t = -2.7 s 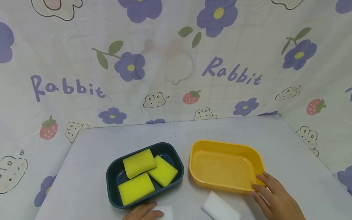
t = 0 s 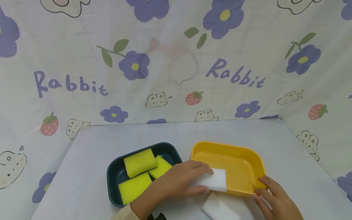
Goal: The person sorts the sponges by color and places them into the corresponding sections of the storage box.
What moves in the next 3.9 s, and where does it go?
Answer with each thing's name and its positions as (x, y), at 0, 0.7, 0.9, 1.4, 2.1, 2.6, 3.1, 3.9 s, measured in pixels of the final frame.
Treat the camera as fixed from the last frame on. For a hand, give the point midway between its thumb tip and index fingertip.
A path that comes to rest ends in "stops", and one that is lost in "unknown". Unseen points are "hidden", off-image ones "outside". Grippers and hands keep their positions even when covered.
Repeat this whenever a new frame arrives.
white rectangular sponge: (211, 180) (218, 169) (216, 172) (214, 177) (212, 178) stops
left hand: (210, 175) (216, 168) (214, 170) (212, 174) (207, 173) (208, 173) (212, 173) (218, 169)

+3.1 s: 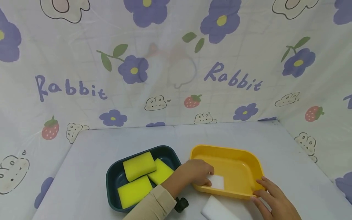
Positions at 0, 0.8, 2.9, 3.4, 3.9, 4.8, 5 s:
white rectangular sponge: (221, 211) (221, 211) (221, 211) (221, 211) (221, 211) (220, 206) (224, 201)
left hand: (211, 175) (217, 171) unknown

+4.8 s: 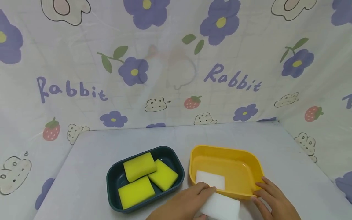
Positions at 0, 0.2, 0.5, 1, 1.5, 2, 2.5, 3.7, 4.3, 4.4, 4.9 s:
white rectangular sponge: (220, 207) (225, 201) (227, 189) (233, 180) (238, 175) (242, 177) (240, 180) (240, 183) stops
left hand: (214, 195) (218, 190) (219, 184) (223, 175) (229, 172) (236, 174) (233, 179) (225, 176) (225, 175) (225, 176) (230, 179)

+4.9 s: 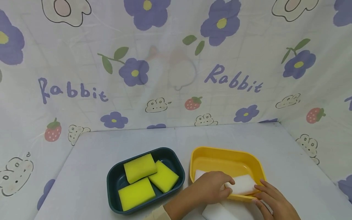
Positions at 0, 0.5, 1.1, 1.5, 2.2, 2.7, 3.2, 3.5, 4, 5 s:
white rectangular sponge: (220, 213) hidden hidden hidden hidden (239, 215) (232, 190) (224, 170) (221, 166) (221, 166)
left hand: (231, 181) outside (231, 218) (230, 218) (231, 218) (238, 211) (231, 183) (225, 166) (222, 161) (223, 162)

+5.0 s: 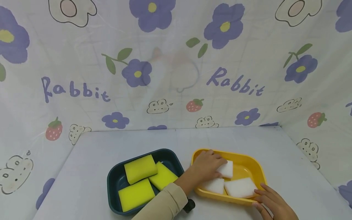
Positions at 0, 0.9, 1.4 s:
white rectangular sponge: (222, 169) (227, 171) (230, 171)

